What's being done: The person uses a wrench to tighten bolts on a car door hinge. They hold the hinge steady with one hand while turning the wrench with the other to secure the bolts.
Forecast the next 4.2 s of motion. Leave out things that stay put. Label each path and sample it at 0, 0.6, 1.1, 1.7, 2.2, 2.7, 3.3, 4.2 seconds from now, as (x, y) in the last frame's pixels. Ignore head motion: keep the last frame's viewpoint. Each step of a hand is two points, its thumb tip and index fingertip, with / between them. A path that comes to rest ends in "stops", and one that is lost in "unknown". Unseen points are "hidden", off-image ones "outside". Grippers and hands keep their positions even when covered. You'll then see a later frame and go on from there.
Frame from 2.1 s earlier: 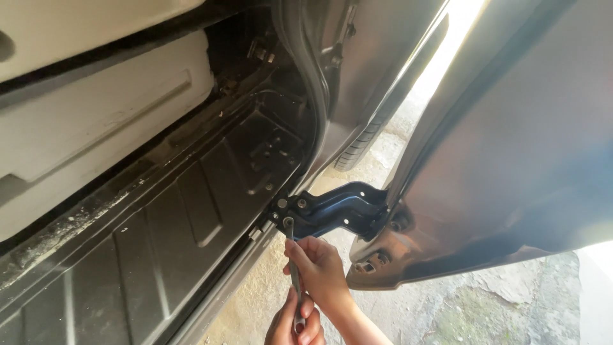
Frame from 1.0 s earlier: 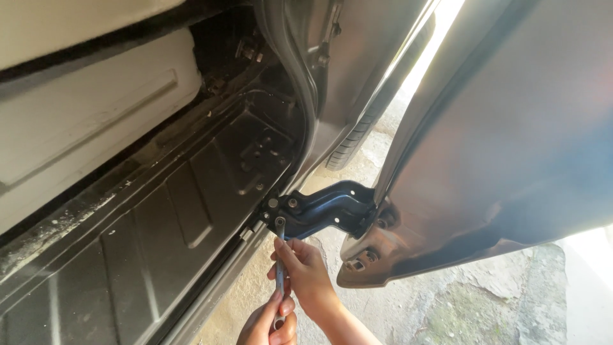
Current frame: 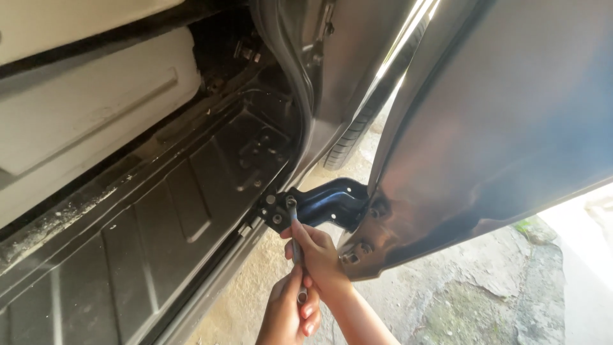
silver ring wrench: (297, 251) (289, 244) (284, 240) (272, 242) (289, 240) (286, 272) (276, 271) (287, 266)
left hand: (299, 266)/(308, 290) (292, 257)/(294, 282) (284, 257)/(289, 274) (269, 256)/(268, 279) (288, 268)/(304, 274) (292, 307)/(296, 288) (276, 289)/(289, 310) (298, 313)/(310, 298)
right hand: (295, 221)/(281, 241) (291, 225)/(279, 243) (286, 220)/(275, 238) (280, 219)/(265, 238) (289, 238)/(280, 247) (284, 258)/(275, 274) (277, 256)/(268, 273) (287, 255)/(277, 271)

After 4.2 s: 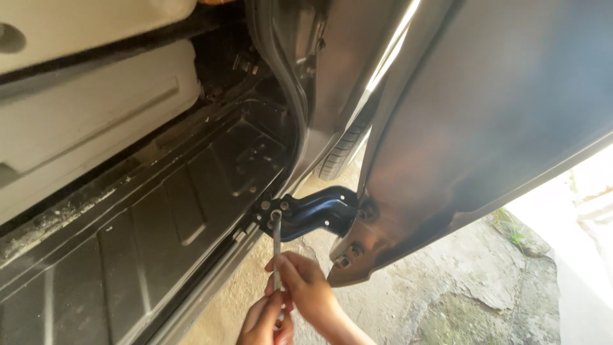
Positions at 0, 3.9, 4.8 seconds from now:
left hand: (288, 316)/(300, 301) (254, 303)/(268, 310) (275, 294)/(278, 292)
right hand: (278, 258)/(268, 273) (266, 253)/(255, 271) (280, 239)/(272, 257)

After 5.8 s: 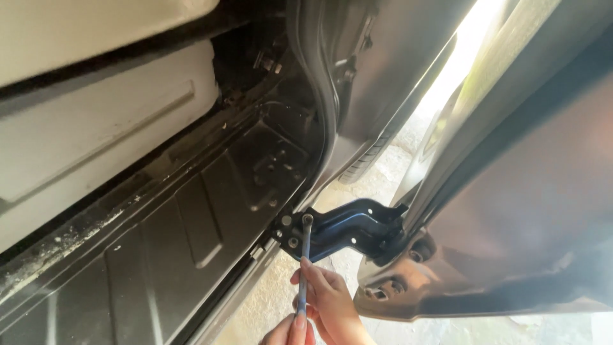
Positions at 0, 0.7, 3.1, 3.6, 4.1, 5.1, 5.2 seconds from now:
silver ring wrench: (304, 276) (305, 277) (291, 268) (297, 269) (288, 267) (283, 266) (281, 266)
right hand: (305, 260)/(294, 285) (305, 260)/(293, 284) (294, 253)/(276, 279) (296, 257)/(281, 282) (290, 251)/(274, 276) (288, 249)/(269, 272) (288, 248)/(270, 272)

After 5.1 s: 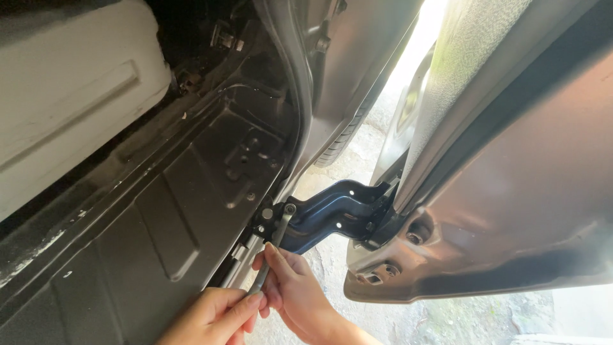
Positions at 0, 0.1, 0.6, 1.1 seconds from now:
left hand: (259, 298)/(245, 331) (260, 296)/(245, 331) (268, 305)/(262, 333) (262, 303)/(248, 336)

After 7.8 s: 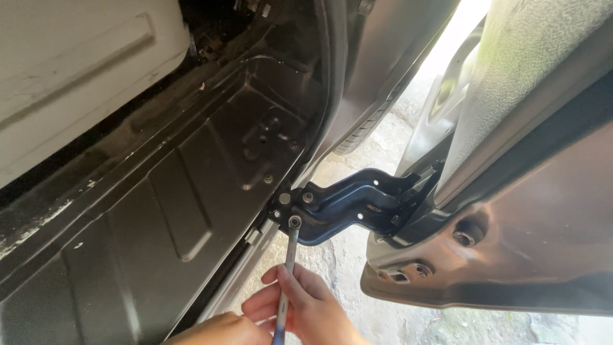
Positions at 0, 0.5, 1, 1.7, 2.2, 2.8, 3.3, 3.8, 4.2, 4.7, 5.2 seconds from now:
silver ring wrench: (285, 288) (276, 288) (289, 262) (279, 258) (284, 270) (283, 239) (278, 241) (294, 228) (287, 234) (288, 234) (285, 238)
left hand: outside (257, 307)/(245, 304) (302, 331)/(311, 312) (223, 260)/(227, 282) (259, 194)/(255, 222) (263, 182)/(262, 188) (270, 190)/(263, 181) (266, 189)/(268, 175) (266, 189)/(270, 184) (256, 185)/(259, 170) (250, 204)/(265, 174)
right hand: (282, 265)/(264, 283) (276, 256)/(256, 272) (292, 232)/(263, 264) (270, 264)/(279, 267) (281, 266)/(269, 277) (278, 227)/(267, 234) (276, 224)/(260, 231) (292, 225)/(277, 211) (296, 250)/(286, 207) (290, 234)/(271, 255) (284, 231)/(255, 239)

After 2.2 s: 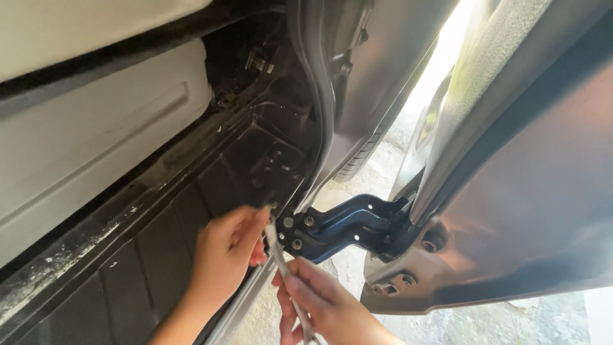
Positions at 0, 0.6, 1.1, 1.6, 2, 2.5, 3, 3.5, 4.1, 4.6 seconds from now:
silver ring wrench: (288, 281) (287, 256) (283, 259) (297, 246) (291, 251) (292, 251) (290, 255) (288, 258) (288, 253) (293, 248)
left hand: (267, 215)/(264, 240) (270, 207)/(269, 212) (276, 214)/(270, 205) (272, 212)/(274, 200) (273, 212)/(276, 207) (265, 208)/(267, 196) (258, 226)/(272, 199) (257, 234)/(272, 200) (263, 228)/(274, 198) (260, 229)/(272, 200)
right hand: (286, 277)/(276, 287) (283, 245)/(273, 252) (281, 243)/(267, 250) (295, 243)/(282, 231) (299, 264)/(290, 227) (294, 251)/(277, 270) (288, 248)/(264, 255) (288, 253)/(264, 250) (288, 257)/(270, 238) (298, 270)/(287, 237)

